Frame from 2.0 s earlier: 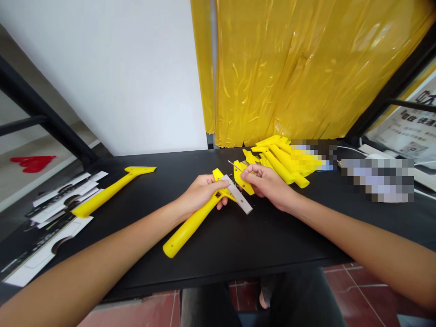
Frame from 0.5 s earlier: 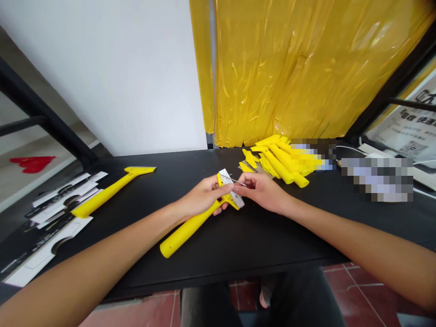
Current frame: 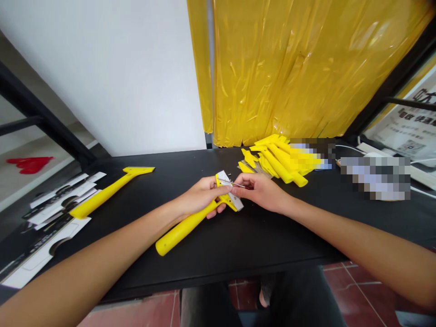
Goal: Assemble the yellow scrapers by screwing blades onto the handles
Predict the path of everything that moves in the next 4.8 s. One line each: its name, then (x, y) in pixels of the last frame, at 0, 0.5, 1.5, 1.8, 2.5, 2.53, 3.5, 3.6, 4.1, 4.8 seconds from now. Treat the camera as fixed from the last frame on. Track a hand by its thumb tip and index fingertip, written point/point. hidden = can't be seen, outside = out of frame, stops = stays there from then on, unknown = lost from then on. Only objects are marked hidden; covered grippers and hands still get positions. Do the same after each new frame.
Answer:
metal scraper blade: (230, 190) (226, 185) (225, 185) (225, 184) (224, 181) (224, 181) (234, 193) (235, 193) (237, 188) (236, 193)
yellow blade clamp plate: (243, 190) (241, 190) (233, 190) (233, 188) (229, 194) (229, 194) (228, 195) (228, 195) (231, 191) (229, 194)
small screwdriver: (236, 184) (249, 178) (237, 182) (237, 182) (233, 185) (233, 185) (235, 188) (236, 188) (236, 184) (234, 183)
left hand: (235, 187)/(234, 193) (231, 184)/(229, 190) (228, 189)/(232, 190) (222, 182)/(233, 190) (218, 181)/(230, 194) (218, 181)/(229, 194) (227, 194)/(231, 199) (229, 193)/(231, 199) (235, 196)/(233, 194) (233, 199)/(228, 202)
right hand: (229, 190)/(235, 194) (245, 197)/(249, 188) (229, 190)/(239, 193) (229, 189)/(238, 192) (225, 194)/(236, 195) (224, 194)/(236, 195) (225, 196)/(236, 201) (225, 196)/(238, 201) (227, 191)/(240, 195) (228, 193)/(235, 195)

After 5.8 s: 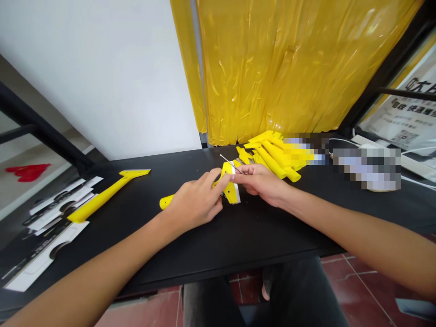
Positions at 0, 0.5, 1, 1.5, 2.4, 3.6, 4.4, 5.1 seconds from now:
yellow scraper handle: (196, 193) (182, 192) (189, 199) (191, 201) (199, 200) (201, 178) (203, 180) (197, 182)
metal scraper blade: (236, 183) (203, 152) (208, 163) (212, 165) (224, 160) (242, 194) (243, 197) (238, 187)
yellow blade clamp plate: (230, 183) (200, 160) (207, 169) (211, 171) (221, 168) (235, 192) (237, 194) (232, 186)
small screwdriver: (236, 167) (234, 176) (238, 183) (235, 185) (249, 153) (242, 168) (243, 165) (240, 165)
left hand: (218, 196)/(229, 178) (206, 164)/(203, 174) (210, 168)/(213, 179) (213, 172)/(215, 183) (222, 173)/(224, 181) (224, 189)/(238, 187) (228, 193)/(243, 193) (224, 186)/(233, 183)
right hand: (227, 178)/(238, 181) (229, 181)/(247, 188) (236, 188)/(231, 187) (235, 191)/(232, 191) (241, 160)/(241, 161) (240, 179)/(239, 178) (240, 182)/(240, 180) (235, 171)/(247, 177)

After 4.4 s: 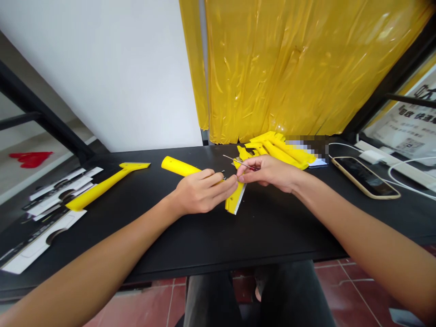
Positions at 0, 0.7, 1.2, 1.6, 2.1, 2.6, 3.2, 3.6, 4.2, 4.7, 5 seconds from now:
yellow scraper handle: (202, 176) (195, 178) (183, 175) (184, 191) (189, 192) (189, 193) (191, 199) (191, 202) stops
metal scraper blade: (240, 195) (236, 186) (202, 142) (206, 159) (210, 159) (210, 159) (219, 167) (225, 171) stops
yellow blade clamp plate: (234, 193) (230, 184) (201, 148) (204, 165) (209, 164) (210, 164) (217, 172) (222, 176) stops
small screwdriver: (243, 163) (239, 163) (244, 146) (264, 141) (248, 166) (244, 170) (250, 155) (250, 158) stops
small metal screw: hidden hidden hidden hidden hidden (233, 194) (228, 176) (227, 181) stops
left hand: (226, 191)/(240, 191) (222, 183)/(231, 181) (205, 157)/(203, 154) (210, 170)/(204, 169) (213, 169)/(209, 168) (213, 169)/(211, 169) (220, 177)/(219, 181) (223, 182)/(225, 184) (224, 183)/(223, 185) (224, 183)/(223, 186) (230, 184)/(229, 186)
right hand: (238, 181)/(238, 179) (234, 169)/(245, 176) (245, 154)/(243, 151) (256, 149)/(261, 149) (244, 163)/(248, 168) (240, 168)/(244, 173) (256, 143)/(256, 149) (256, 147)/(254, 153) (253, 149)/(250, 154) (253, 149)/(251, 155) (251, 151)/(250, 156)

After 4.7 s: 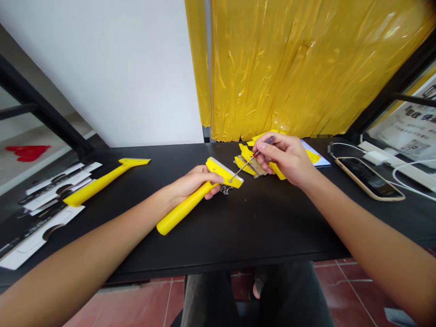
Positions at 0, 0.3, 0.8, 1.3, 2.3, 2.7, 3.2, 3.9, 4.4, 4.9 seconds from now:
yellow scraper handle: (193, 200) (193, 202) (191, 203) (191, 203) (192, 207) (192, 209) (192, 205) (191, 196) (189, 195) (184, 192)
metal scraper blade: (227, 169) (227, 170) (226, 170) (225, 170) (224, 170) (223, 168) (218, 161) (209, 154) (207, 148) (206, 144)
yellow blade clamp plate: (224, 174) (225, 176) (223, 176) (222, 176) (221, 175) (220, 174) (216, 167) (208, 159) (205, 155) (204, 152)
small screwdriver: (253, 157) (253, 158) (252, 157) (250, 161) (249, 165) (248, 167) (251, 162) (243, 160) (240, 162) (238, 160)
left hand: (226, 181)/(225, 184) (232, 182)/(231, 184) (233, 184)/(232, 185) (233, 184)/(231, 184) (230, 181)/(227, 183) (231, 180)/(227, 181) (229, 174)/(224, 173) (217, 166)/(213, 166) (216, 162)/(213, 158) (212, 159)/(213, 152)
right hand: (258, 146)/(256, 152) (256, 149)/(254, 153) (259, 146)/(256, 151) (256, 149)/(254, 154) (248, 165)/(250, 164) (246, 168)/(249, 167) (245, 158)/(261, 163) (243, 166)/(247, 161) (241, 166)/(245, 163) (240, 163)/(243, 163)

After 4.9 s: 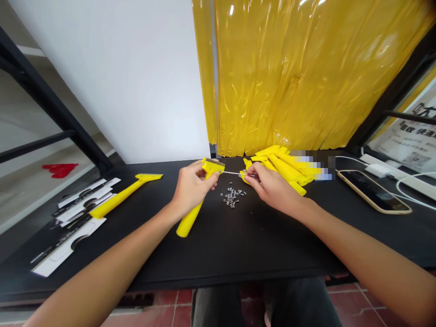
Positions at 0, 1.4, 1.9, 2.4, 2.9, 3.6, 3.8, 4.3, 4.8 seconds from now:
yellow scraper handle: (196, 204) (196, 204) (196, 203) (195, 203) (197, 199) (200, 204) (206, 199) (204, 184) (209, 190)
metal scraper blade: (215, 162) (213, 161) (214, 161) (213, 161) (215, 159) (229, 172) (242, 194) (236, 199) (242, 194)
yellow blade clamp plate: (213, 168) (212, 168) (212, 167) (212, 167) (214, 165) (226, 178) (236, 195) (232, 195) (236, 193)
left hand: (220, 174)/(221, 168) (220, 175)/(218, 174) (220, 172)/(216, 168) (219, 172)/(211, 171) (222, 172)/(215, 168) (233, 186)/(229, 181) (234, 200)/(242, 198) (229, 195)/(232, 194) (225, 202)/(238, 176)
right hand: (246, 178)/(248, 178) (247, 176)/(247, 173) (244, 178)/(246, 179) (244, 179)/(243, 184) (245, 175)/(245, 186) (240, 174)/(242, 181) (242, 171)/(242, 180) (239, 185)/(258, 189) (238, 185)/(249, 187)

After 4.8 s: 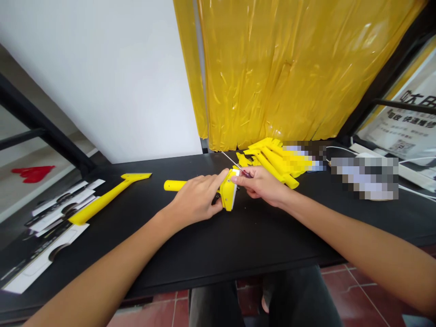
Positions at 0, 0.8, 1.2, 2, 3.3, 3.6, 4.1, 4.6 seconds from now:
yellow scraper handle: (200, 188) (198, 201) stops
left hand: (217, 199)/(229, 172) (230, 192)/(218, 199) (230, 192)/(228, 170) (229, 192)/(227, 167) (229, 213)/(234, 172) (228, 213)/(232, 172) (232, 202)/(232, 174) (230, 195)/(223, 185)
right hand: (230, 182)/(241, 182) (228, 186)/(239, 187) (232, 172)/(248, 185) (228, 189)/(240, 188) (226, 190)/(241, 189) stops

